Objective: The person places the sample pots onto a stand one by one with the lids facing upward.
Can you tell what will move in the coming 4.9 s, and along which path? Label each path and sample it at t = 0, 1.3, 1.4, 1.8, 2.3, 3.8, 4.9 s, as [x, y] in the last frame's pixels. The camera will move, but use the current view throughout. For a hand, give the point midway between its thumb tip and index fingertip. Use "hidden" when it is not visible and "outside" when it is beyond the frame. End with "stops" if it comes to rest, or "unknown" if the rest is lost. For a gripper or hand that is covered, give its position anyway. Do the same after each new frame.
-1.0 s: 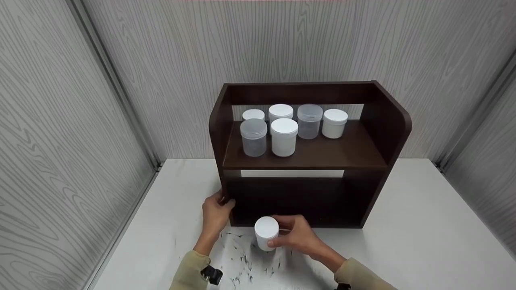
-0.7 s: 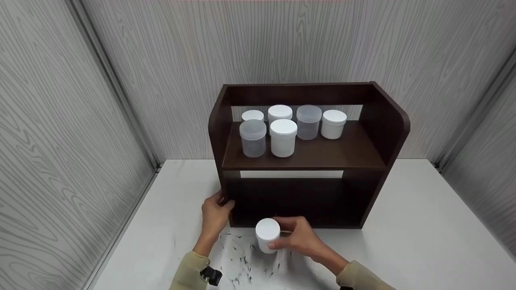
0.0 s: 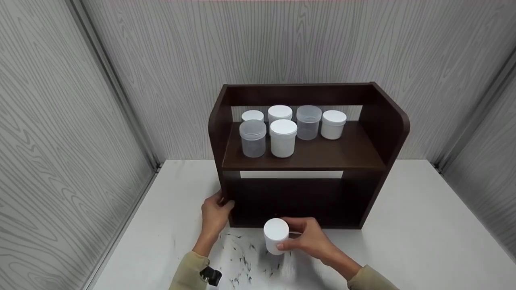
white sample pot with lid: [276, 235] [294, 231] [295, 230] [298, 225] [302, 217] [310, 182] [317, 146]
right hand: [273, 228] [292, 224] [293, 223] [295, 219] [299, 211] [308, 174] [314, 138]

